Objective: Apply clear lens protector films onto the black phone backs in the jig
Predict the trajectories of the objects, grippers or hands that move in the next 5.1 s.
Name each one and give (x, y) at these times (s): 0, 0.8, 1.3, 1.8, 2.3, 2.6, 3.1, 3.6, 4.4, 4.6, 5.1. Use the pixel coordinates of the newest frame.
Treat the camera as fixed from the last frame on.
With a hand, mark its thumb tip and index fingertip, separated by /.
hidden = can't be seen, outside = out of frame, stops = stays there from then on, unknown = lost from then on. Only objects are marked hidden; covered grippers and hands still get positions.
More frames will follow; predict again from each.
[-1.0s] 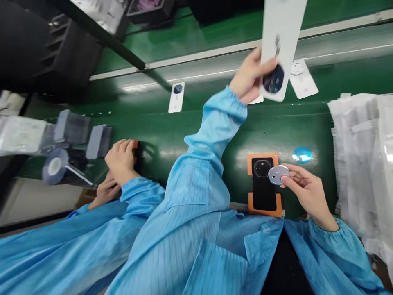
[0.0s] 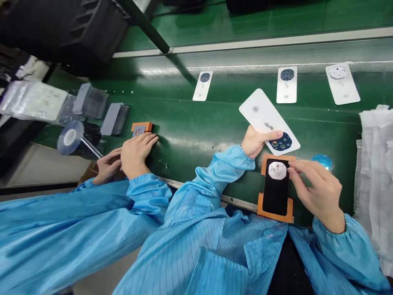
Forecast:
white phone back panel: (269, 121) (296, 143) (301, 146) (305, 146) (300, 144) (264, 132) (280, 190) (279, 189) stops
round silver lens cover: (278, 170) (291, 170) (291, 170) (291, 170) (291, 170) (291, 170) hidden hidden hidden hidden hidden
round blue film: (281, 141) hidden hidden hidden (319, 145) (324, 164) (320, 162) stops
left hand: (285, 132)/(278, 126) (302, 147)/(306, 148) (305, 154)/(315, 140) (308, 158)/(319, 140) (300, 149)/(305, 143) (268, 137)/(271, 126) (271, 191)/(283, 182) (268, 198)/(280, 182) (263, 202)/(275, 180) (275, 169)/(279, 153) (282, 173)/(282, 152)
right hand: (291, 170)/(286, 166) (315, 146)/(313, 147) (318, 146)/(314, 145) (319, 146)/(314, 145) (321, 149)/(320, 153) (328, 168)/(329, 173) (295, 195)/(284, 185) (293, 194)/(282, 185) (290, 200)/(278, 181) (290, 201)/(279, 182) (292, 202)/(278, 189)

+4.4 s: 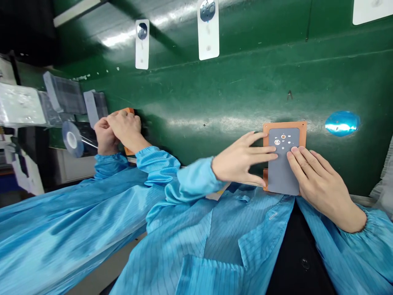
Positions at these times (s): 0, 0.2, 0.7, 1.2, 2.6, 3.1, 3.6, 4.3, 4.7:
white phone back panel: (284, 161) (284, 160) (284, 162) (345, 148) outside stops
white phone back panel: (373, 8) (373, 8) (373, 8) (373, 8) outside outside outside outside hidden
left hand: (269, 179)/(281, 153) (280, 140)/(285, 118) (289, 144)/(289, 117) (323, 156)/(319, 153) outside unknown
right hand: (300, 173)/(285, 154) (300, 173)/(286, 155) (302, 176)/(285, 164) (363, 157)/(366, 148) (336, 257)/(323, 243) outside outside unknown

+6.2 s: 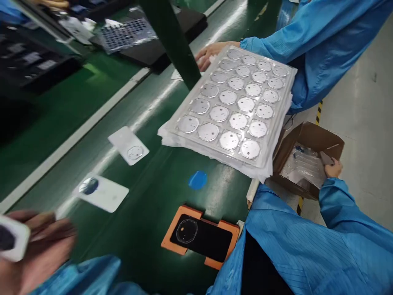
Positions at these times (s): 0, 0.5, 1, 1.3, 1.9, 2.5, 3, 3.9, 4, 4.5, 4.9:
white phone back panel: hidden outside outside outside (117, 266) (156, 233) (160, 232) (129, 275) (180, 267) (201, 235) (203, 238)
round silver lens cover: (249, 149) (258, 147) (227, 184) (208, 209) (187, 232) (167, 247) (167, 247) (167, 247) (167, 247) hidden hidden
round blue film: hidden (2, 265) (94, 276) (118, 283) (152, 253) hidden hidden (201, 176) (197, 179) stops
right hand: (332, 150)/(331, 147) (254, 155)/(248, 143) unknown

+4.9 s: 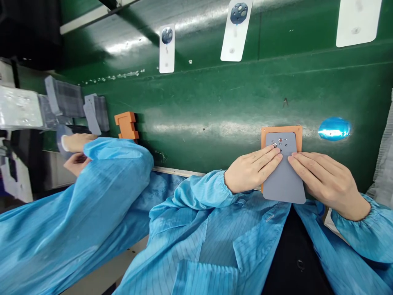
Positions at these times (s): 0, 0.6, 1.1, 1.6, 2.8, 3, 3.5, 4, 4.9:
white phone back panel: (284, 167) (280, 165) (281, 163) (281, 164) outside outside outside stops
white phone back panel: (359, 20) (359, 20) (359, 20) (359, 20) (359, 20) outside outside outside outside
round silver lens cover: hidden hidden hidden hidden hidden (337, 37) outside stops
left hand: (270, 170)/(283, 158) (265, 163)/(279, 148) (266, 175)/(277, 155) (279, 134)/(275, 127) (324, 141)/(313, 141) (346, 23)/(311, 42) (297, 27)/(302, 14) (333, 6)/outside outside
right hand: (300, 169)/(286, 163) (294, 162)/(278, 147) (293, 173)/(283, 152) (295, 174)/(283, 156) (326, 145)/(335, 143) (349, 47)/(377, 17) outside outside outside

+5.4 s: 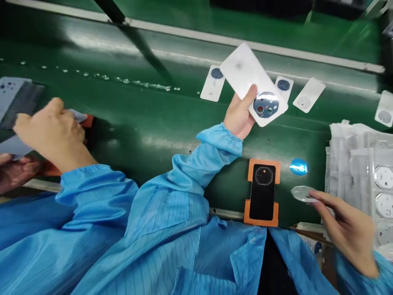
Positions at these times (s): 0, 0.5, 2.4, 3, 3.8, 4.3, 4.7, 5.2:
white phone back panel: (254, 84) (263, 81) (247, 55) (276, 97) (295, 114) (296, 115) (304, 119) (276, 100)
white phone back panel: (282, 90) hidden (298, 100) (279, 139) stops
round silver lens cover: (305, 194) (265, 177) stops
round blue film: (266, 105) (276, 111) (253, 80) (282, 123) hidden hidden hidden (302, 169)
left hand: (255, 88)/(254, 77) (273, 94)/(277, 94) (220, 69)/(258, 103) (287, 106)/(280, 113) (295, 124)/(295, 132) (295, 127)/(298, 129) (296, 133)/(299, 129) (278, 114)/(280, 115)
right hand: (303, 201)/(301, 197) (266, 170)/(276, 177) (297, 107)/(300, 107) (288, 131)/(291, 130) (293, 124)/(292, 128) (294, 124)/(292, 127) (299, 127)/(296, 130) (312, 175)/(313, 181)

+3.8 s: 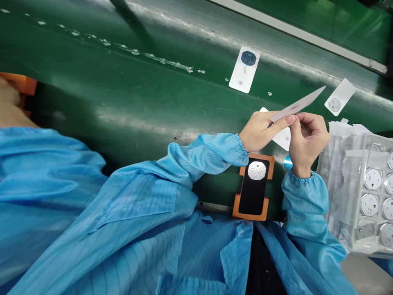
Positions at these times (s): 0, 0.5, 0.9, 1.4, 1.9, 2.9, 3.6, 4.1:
white phone back panel: (297, 106) (298, 107) (306, 112) (280, 87) (262, 190) (254, 189) (253, 189) (289, 193)
left hand: (299, 116)/(294, 125) (298, 119)/(298, 123) (298, 126)/(299, 123) (279, 102)/(281, 105) (251, 192)/(267, 184) (242, 193)/(254, 183) (258, 161)/(256, 157) (269, 157)/(268, 149)
right hand: (294, 116)/(292, 121) (295, 117)/(292, 120) (299, 121)/(296, 124) (302, 172)/(303, 177) (270, 194)/(267, 183) (263, 193)/(258, 175) (265, 198)/(258, 181) (283, 195)/(283, 184)

